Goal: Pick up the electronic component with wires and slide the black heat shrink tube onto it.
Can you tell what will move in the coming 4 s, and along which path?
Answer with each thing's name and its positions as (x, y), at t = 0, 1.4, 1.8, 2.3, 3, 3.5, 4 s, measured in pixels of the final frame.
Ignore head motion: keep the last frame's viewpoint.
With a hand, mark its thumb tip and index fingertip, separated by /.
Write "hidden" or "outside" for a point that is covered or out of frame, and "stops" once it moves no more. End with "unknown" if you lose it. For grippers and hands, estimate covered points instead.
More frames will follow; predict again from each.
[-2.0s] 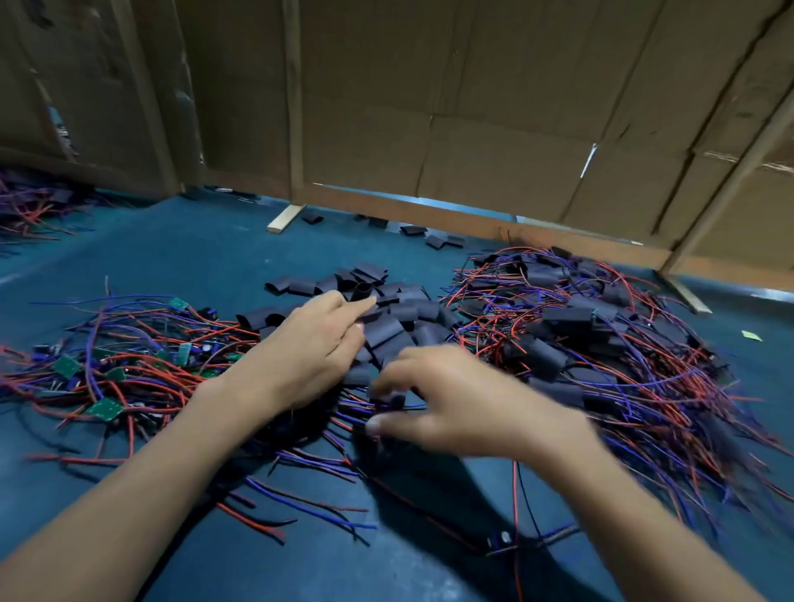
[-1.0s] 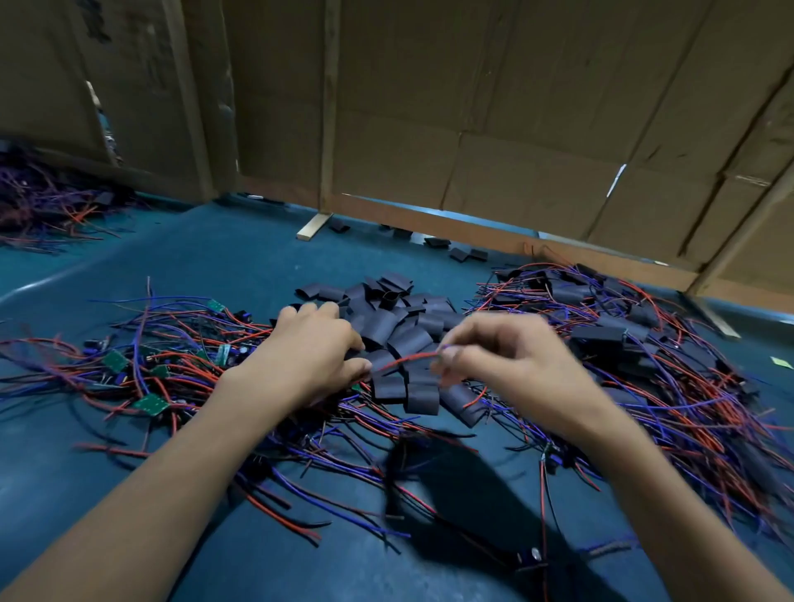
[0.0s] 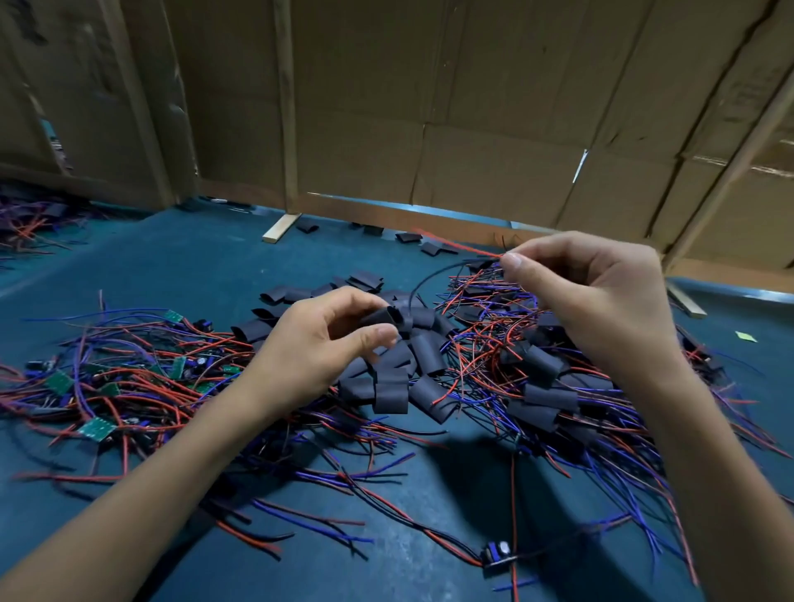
small circuit board with wires: (509, 259) (513, 297) (515, 300) (455, 326) (438, 327) (420, 337) (439, 309)
black heat shrink tube: (378, 320) (381, 297) (380, 290) (390, 337) (398, 336) (403, 342) (420, 313)
left hand: (389, 333)/(389, 317) (393, 310)/(385, 288) (390, 301)/(380, 286) (401, 337)/(397, 321) (401, 350)/(402, 300) (404, 348)/(411, 315) (408, 347)/(400, 276)
right hand: (508, 261)/(509, 265) (498, 302)/(507, 307) (494, 309)/(505, 312) (444, 328)/(450, 325) (453, 323)/(452, 326) (435, 344)/(432, 336) (449, 309)/(448, 303)

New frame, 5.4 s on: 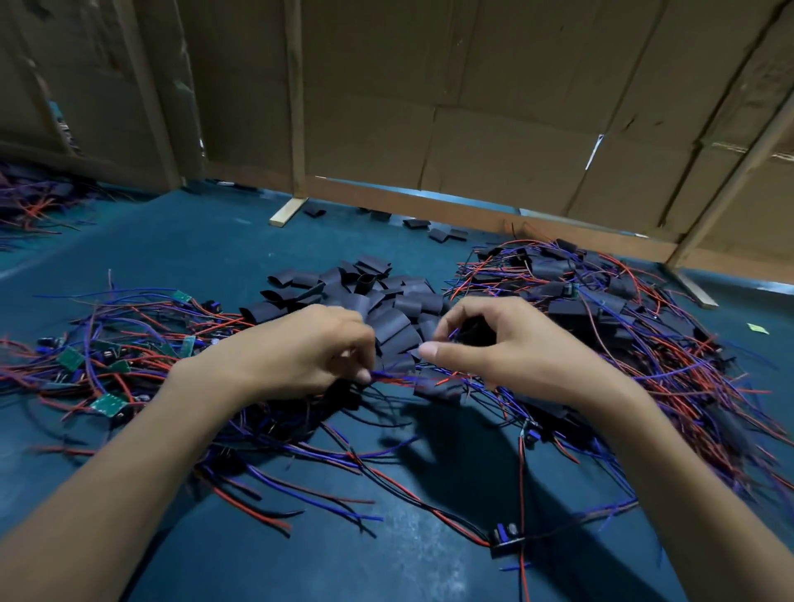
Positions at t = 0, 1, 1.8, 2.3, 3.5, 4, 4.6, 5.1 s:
small circuit board with wires: (370, 372) (362, 354) (430, 339) (416, 309) (402, 351) (414, 330) (449, 338) (525, 298)
black heat shrink tube: (473, 331) (504, 307) (472, 363) (500, 324) (492, 330) (490, 335) (465, 341) (539, 299)
left hand: (373, 375)/(371, 370) (376, 356)/(370, 352) (421, 347)/(445, 316) (415, 307)/(424, 292) (407, 377)/(419, 335) (418, 336)/(417, 310) (442, 347)/(442, 321) (451, 353)/(470, 337)
right hand: (422, 348)/(439, 347) (470, 292)/(453, 301) (433, 333)/(438, 375) (443, 344)/(487, 344) (449, 315)/(497, 349) (437, 347)/(496, 344) (415, 361)/(457, 353) (427, 366)/(443, 327)

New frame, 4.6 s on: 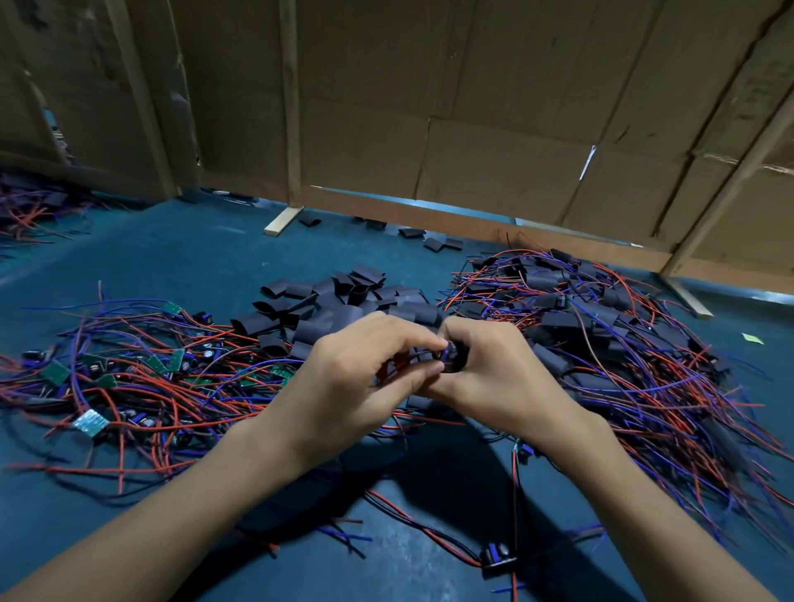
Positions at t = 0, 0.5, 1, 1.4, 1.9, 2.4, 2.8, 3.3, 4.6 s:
small circuit board with wires: (440, 353) (516, 313) (616, 261) hidden hidden hidden hidden hidden hidden
black heat shrink tube: (457, 355) (530, 315) (631, 259) hidden hidden hidden hidden hidden hidden
small circuit board with wires: hidden hidden hidden hidden hidden (318, 376) (318, 377) (323, 378) (335, 283)
black heat shrink tube: hidden hidden hidden hidden (424, 365) (496, 302) (505, 330) (525, 324) hidden
left hand: (433, 362)/(434, 335) (442, 369)/(461, 352) (391, 354)/(383, 341) (365, 360)/(369, 351) (420, 364)/(400, 365) (337, 400)/(344, 377) (333, 390)/(343, 383) (342, 396)/(351, 385) (335, 269)/(354, 250)
right hand: (406, 376)/(449, 368) (418, 380)/(434, 341) (548, 223)/(578, 231) (531, 323)/(564, 205) (393, 384)/(397, 344) (461, 286)/(475, 300) (480, 283)/(473, 308) (507, 246)/(512, 317) (462, 326)/(514, 347)

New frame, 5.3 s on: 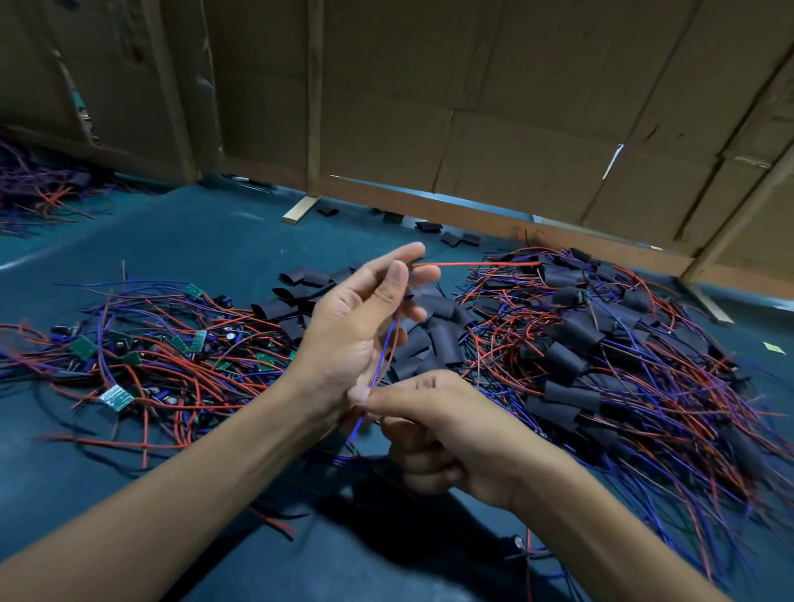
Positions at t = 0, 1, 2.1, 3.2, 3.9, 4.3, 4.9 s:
small circuit board with wires: (404, 273) (432, 316) (415, 292) (385, 332) (385, 295) (379, 274) (392, 263)
black heat shrink tube: hidden (459, 373) (475, 360) hidden hidden hidden (446, 385)
left hand: (402, 271)/(426, 255) (438, 310)/(458, 319) (458, 335)/(460, 319) (402, 296)/(438, 356) (400, 307)/(397, 308) (395, 283)/(410, 276) (395, 253)/(417, 239)
right hand: (346, 394)/(364, 431) (414, 348)/(430, 393) (403, 371)/(471, 388) (425, 309)/(473, 383) (375, 377)/(434, 440) (371, 380)/(425, 422) (387, 406)/(404, 400)

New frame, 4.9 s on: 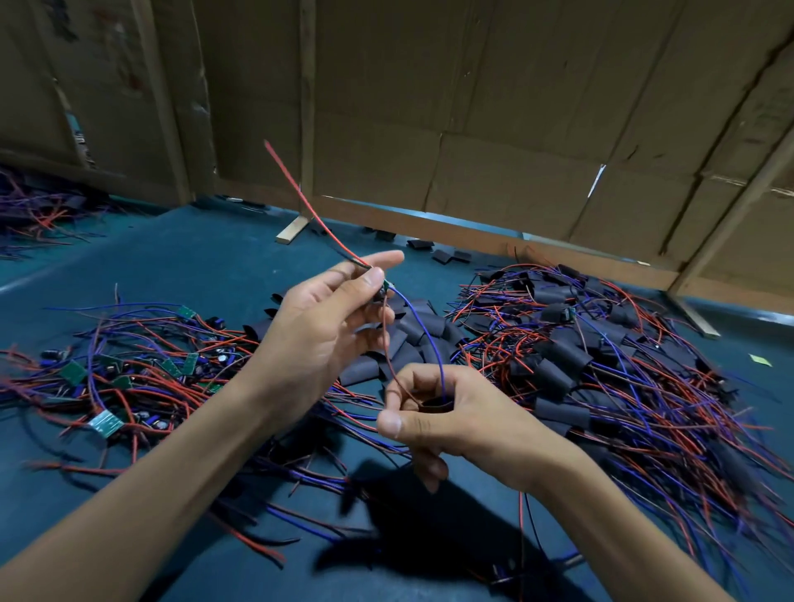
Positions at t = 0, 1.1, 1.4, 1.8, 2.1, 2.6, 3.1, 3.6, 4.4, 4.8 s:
small circuit board with wires: (381, 287) (377, 269) (373, 269) (401, 294) (419, 314) (429, 321) (557, 262) hidden hidden hidden
black heat shrink tube: (435, 406) (431, 385) (427, 384) (431, 350) (438, 340) (446, 332) (573, 264) hidden hidden hidden
black heat shrink tube: hidden hidden hidden hidden hidden hidden hidden hidden (320, 286) (345, 303)
left hand: (384, 276)/(405, 262) (376, 289)/(381, 240) (372, 289)/(378, 236) (406, 312)/(408, 284) (418, 327)/(421, 303) (416, 326)/(432, 305) (372, 340)/(392, 301) (365, 370)/(363, 351) (311, 295)/(332, 275) (341, 319)/(347, 278)
right hand: (377, 429)/(394, 421) (417, 372)/(382, 349) (421, 381)/(391, 361) (418, 378)/(424, 296) (416, 362)/(443, 268) (428, 349)/(448, 272) (538, 270)/(554, 241) (467, 314)/(463, 293) (372, 430)/(370, 426) (257, 449)/(283, 426)

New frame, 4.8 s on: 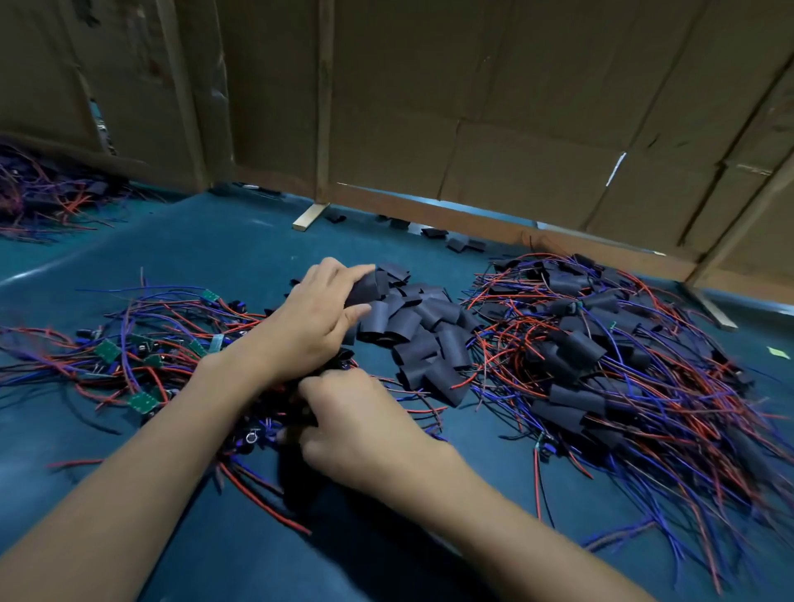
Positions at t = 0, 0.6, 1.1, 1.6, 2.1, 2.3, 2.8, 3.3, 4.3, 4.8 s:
small circuit board with wires: hidden (469, 300) (538, 266) (557, 253) (539, 281) (553, 289) (490, 304) (476, 315) (443, 316) (529, 265)
black heat shrink tube: (365, 288) (364, 292) (389, 291) (396, 295) (389, 290) (389, 292) (397, 309) (385, 282) (416, 321) (513, 265)
left hand: (362, 303)/(367, 264) (366, 313)/(372, 282) (400, 314)/(397, 270) (406, 317)/(401, 275) (401, 307)/(394, 268) (400, 315)/(396, 272) (398, 317)/(407, 291) (373, 294)/(391, 272) (412, 335)/(428, 286) (414, 338)/(417, 277)
right hand: (283, 425)/(306, 405) (465, 293)/(453, 300) (530, 263)/(533, 276) (555, 250)/(556, 262) (522, 285)/(531, 293) (520, 298)/(529, 306) (474, 306)/(483, 311) (490, 318)/(480, 323) (443, 318)/(454, 321) (544, 269)/(539, 262)

